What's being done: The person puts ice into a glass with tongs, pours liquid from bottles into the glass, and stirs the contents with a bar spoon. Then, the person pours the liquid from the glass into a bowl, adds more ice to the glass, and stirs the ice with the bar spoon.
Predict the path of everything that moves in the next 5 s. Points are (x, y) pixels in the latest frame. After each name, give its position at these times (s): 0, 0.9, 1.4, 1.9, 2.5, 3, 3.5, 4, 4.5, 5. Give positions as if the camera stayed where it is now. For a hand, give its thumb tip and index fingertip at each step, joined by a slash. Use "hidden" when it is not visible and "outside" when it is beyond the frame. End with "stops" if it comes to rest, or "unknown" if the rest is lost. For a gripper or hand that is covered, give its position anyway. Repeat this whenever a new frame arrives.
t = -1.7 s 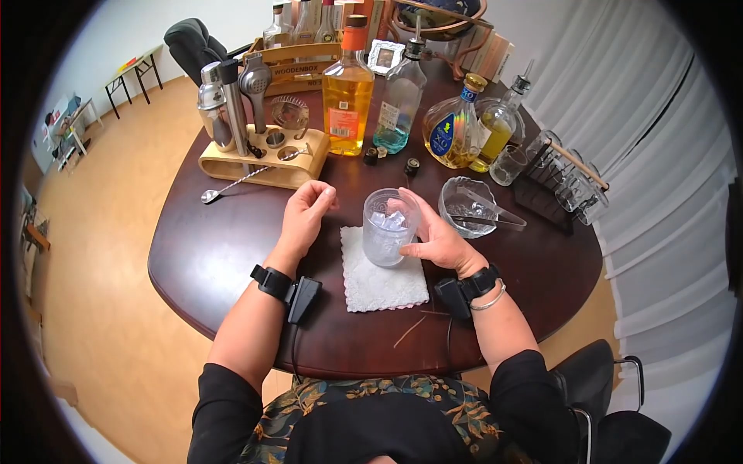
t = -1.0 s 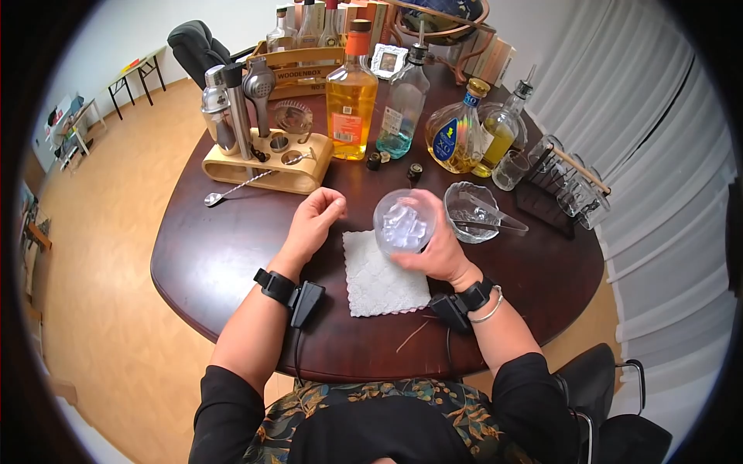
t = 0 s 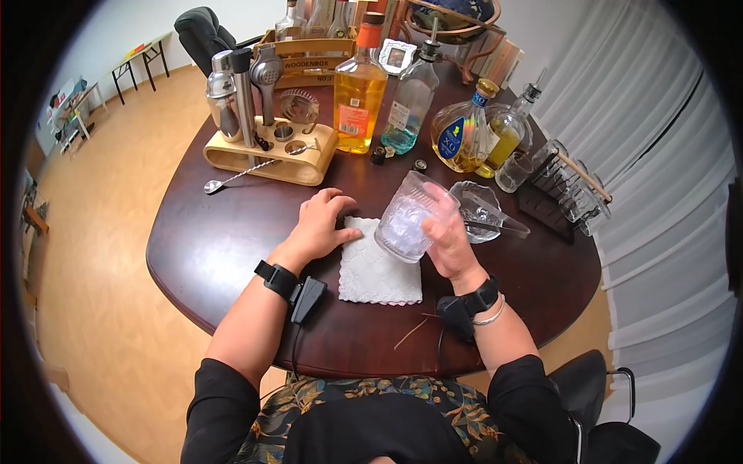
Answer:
clear textured glass with ice: (413, 217) (410, 221) (408, 222) (394, 230) (414, 222) (393, 229) (387, 210) (384, 210) (374, 207) (361, 201)
left hand: (356, 234)/(351, 202) (341, 188)/(345, 182) (340, 188)/(348, 181) (343, 192)/(350, 182) (347, 199)/(355, 186) (386, 279)/(385, 193) (380, 234)/(379, 174) (392, 239)/(369, 175) (380, 240)/(363, 172) (376, 237)/(355, 166)
right hand: (414, 234)/(425, 185) (398, 249)/(424, 186) (399, 250)/(425, 187) (392, 256)/(417, 192) (416, 238)/(422, 186) (385, 257)/(398, 193) (429, 232)/(446, 186) (449, 217)/(439, 197) (442, 219)/(435, 202) (441, 220)/(429, 205)

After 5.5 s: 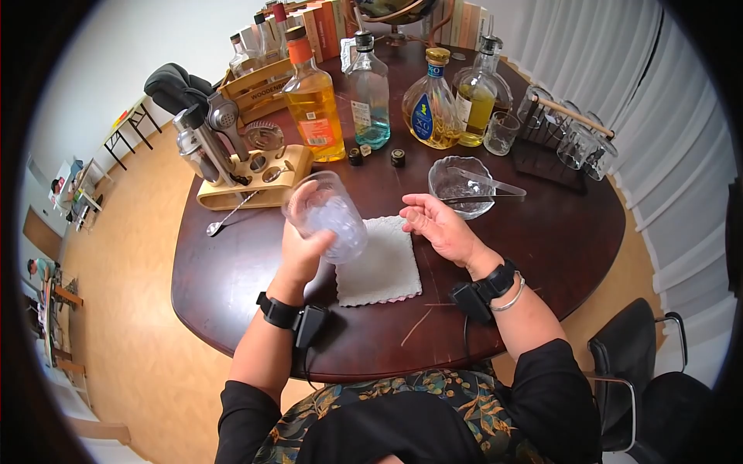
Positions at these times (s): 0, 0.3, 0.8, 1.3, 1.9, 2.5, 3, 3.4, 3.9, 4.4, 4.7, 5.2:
clear textured glass with ice: (329, 218) (349, 225) (347, 227) (331, 226) (332, 230) (367, 249) (363, 250) (362, 249) (358, 241) (352, 233) stops
long twisted metal bar spoon: (246, 200) (246, 200) (246, 200) (246, 200) (246, 200) (260, 193) (290, 171) (364, 96) (408, 181) (440, 213) (400, 267) (435, 192)
left hand: (345, 243)/(318, 185) (360, 256)/(329, 190) (362, 260)/(333, 194) (335, 248)/(322, 191) (337, 254)/(330, 195) (370, 292)/(365, 216) (362, 290)/(364, 221) (363, 290)/(364, 221) (360, 278)/(352, 211) (358, 264)/(340, 203) stops
right hand: (408, 212)/(403, 201) (404, 216)/(399, 206) (401, 221)/(396, 214) (400, 223)/(394, 218) (401, 224)/(395, 219) (293, 172)/(286, 152) (315, 133)/(315, 136) (455, 53)/(449, 56) (456, 109)/(456, 96) (392, 227)/(376, 216) (381, 276)/(358, 263) (409, 196)/(403, 201)

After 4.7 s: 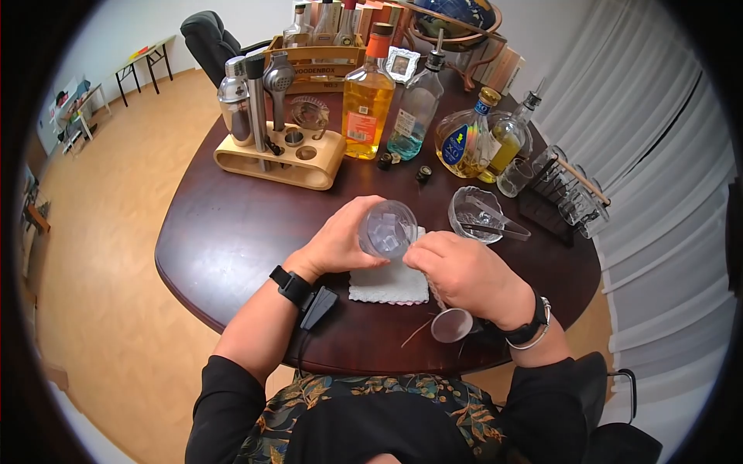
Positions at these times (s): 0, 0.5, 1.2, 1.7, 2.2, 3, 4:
long twisted metal bar spoon: (425, 273) (465, 216) (425, 248) (448, 221) (413, 268) (442, 209) (429, 205)
right hand: (426, 276)/(411, 259) (458, 212)/(450, 215) (418, 252)/(409, 242) (441, 229)/(434, 226) (426, 263)/(409, 252) (446, 209)/(439, 211) (433, 215)/(426, 220)

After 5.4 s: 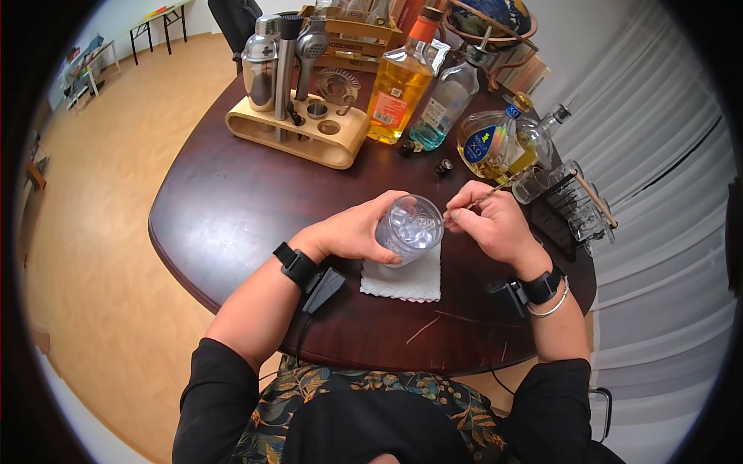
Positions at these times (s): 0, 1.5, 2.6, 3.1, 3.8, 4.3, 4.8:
long twisted metal bar spoon: (479, 201) (484, 206) (486, 213) (509, 222) (488, 241) (496, 207) (474, 280)
right hand: (454, 215)/(451, 214) (467, 214)/(458, 215) (466, 224)/(454, 224) (498, 231)/(491, 229) (470, 245)/(463, 251) (477, 222)/(471, 223) (461, 271)/(452, 271)

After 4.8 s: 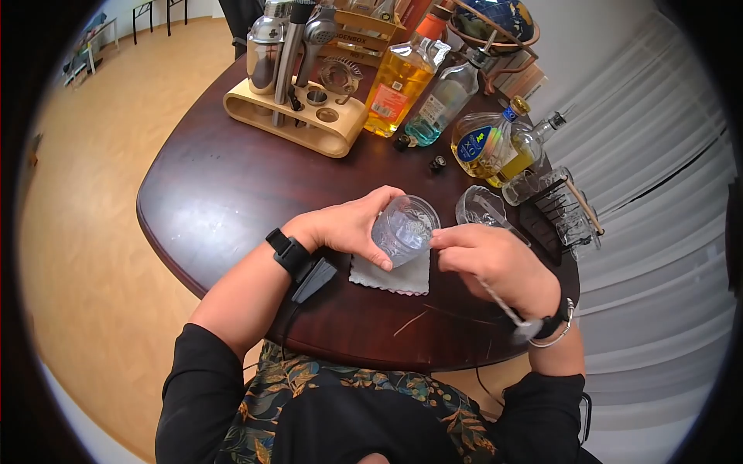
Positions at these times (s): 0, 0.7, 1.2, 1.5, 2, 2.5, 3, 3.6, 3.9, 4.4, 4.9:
long twisted metal bar spoon: (470, 273) (501, 213) (439, 241) (467, 218) (515, 243) (466, 235) (488, 210) (487, 262) (474, 206) (508, 218) (462, 206)
right hand: (457, 263)/(448, 263) (483, 221)/(477, 222) (436, 251)/(430, 243) (453, 218)/(462, 222) (490, 246)/(500, 250) (456, 243)/(450, 241) (472, 212)/(489, 217) (469, 253)/(467, 257) (453, 215)/(462, 219) (490, 227)/(501, 227) (454, 224)/(456, 223)

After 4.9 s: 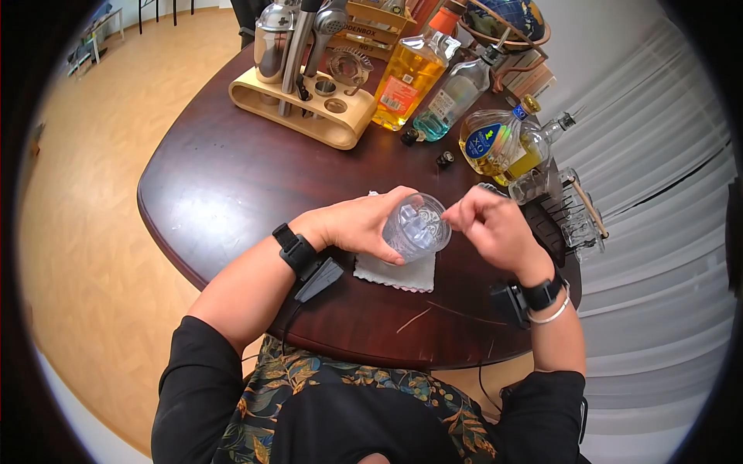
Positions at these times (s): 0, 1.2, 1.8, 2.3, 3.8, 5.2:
long twisted metal bar spoon: (472, 203) (526, 223) (486, 215) (530, 225) (500, 253) (518, 251)
right hand: (463, 221)/(466, 220) (627, 247)/(543, 224) (554, 181)/(508, 204) (626, 224)/(552, 227) (551, 285)/(498, 254) (595, 295)/(522, 264)

